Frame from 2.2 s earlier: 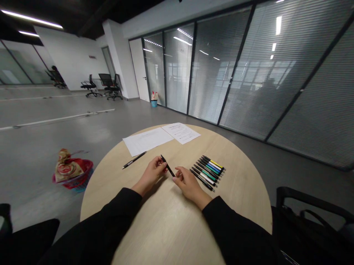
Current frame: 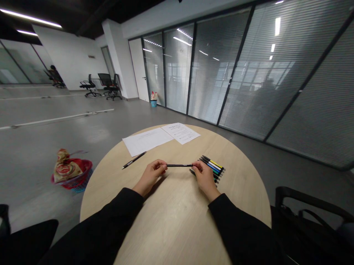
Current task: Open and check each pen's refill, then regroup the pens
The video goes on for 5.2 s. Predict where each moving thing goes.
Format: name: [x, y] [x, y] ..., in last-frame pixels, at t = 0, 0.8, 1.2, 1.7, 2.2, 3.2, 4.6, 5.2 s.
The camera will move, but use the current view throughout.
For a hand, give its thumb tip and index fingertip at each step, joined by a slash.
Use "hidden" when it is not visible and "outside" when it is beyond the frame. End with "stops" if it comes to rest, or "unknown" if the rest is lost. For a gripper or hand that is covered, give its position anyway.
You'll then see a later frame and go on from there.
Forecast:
right hand: [194, 166]/[192, 165] [194, 165]/[193, 166] [194, 165]/[193, 168] [195, 164]/[195, 171] [195, 165]/[196, 173] [192, 168]/[190, 164] [190, 172]/[185, 171] [190, 171]/[185, 169]

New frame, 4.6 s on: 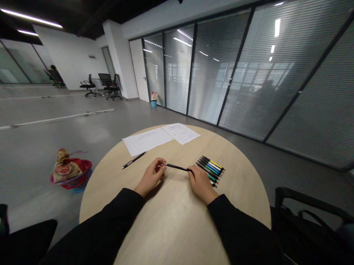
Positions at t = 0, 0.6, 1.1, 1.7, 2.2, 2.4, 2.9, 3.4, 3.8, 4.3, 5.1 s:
left hand: [168, 167]/[166, 164] [168, 167]/[167, 164] [166, 163]/[166, 168] [167, 164]/[164, 171] [165, 165]/[163, 165] [165, 166]/[162, 165] [163, 165]/[162, 163] [164, 173]/[165, 173] [163, 169]/[164, 162] [164, 166]/[166, 167] [164, 167]/[165, 168]

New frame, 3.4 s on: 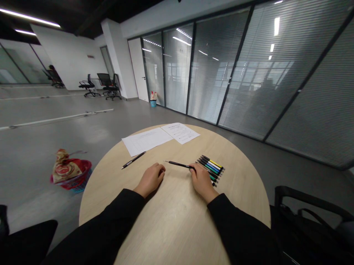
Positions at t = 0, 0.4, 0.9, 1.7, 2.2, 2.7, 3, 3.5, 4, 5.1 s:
thin pen refill: [167, 161] [166, 164] [167, 165] [168, 165] [176, 172] [179, 172] [178, 174] stops
left hand: [164, 173]/[165, 173] [163, 169]/[164, 162] [164, 166]/[166, 167] [164, 167]/[165, 168] [169, 170]/[171, 172] [161, 168]/[161, 167] [161, 168]/[161, 170] [161, 167]/[161, 169] [159, 166]/[161, 170] [172, 179]/[177, 173]
right hand: [192, 170]/[188, 168] [192, 170]/[188, 168] [193, 169]/[188, 167] [188, 177]/[186, 173] [185, 175]/[184, 177] [188, 176]/[188, 179] [185, 178]/[187, 180] [188, 171]/[188, 175] [189, 175]/[188, 173] [190, 174]/[190, 175]

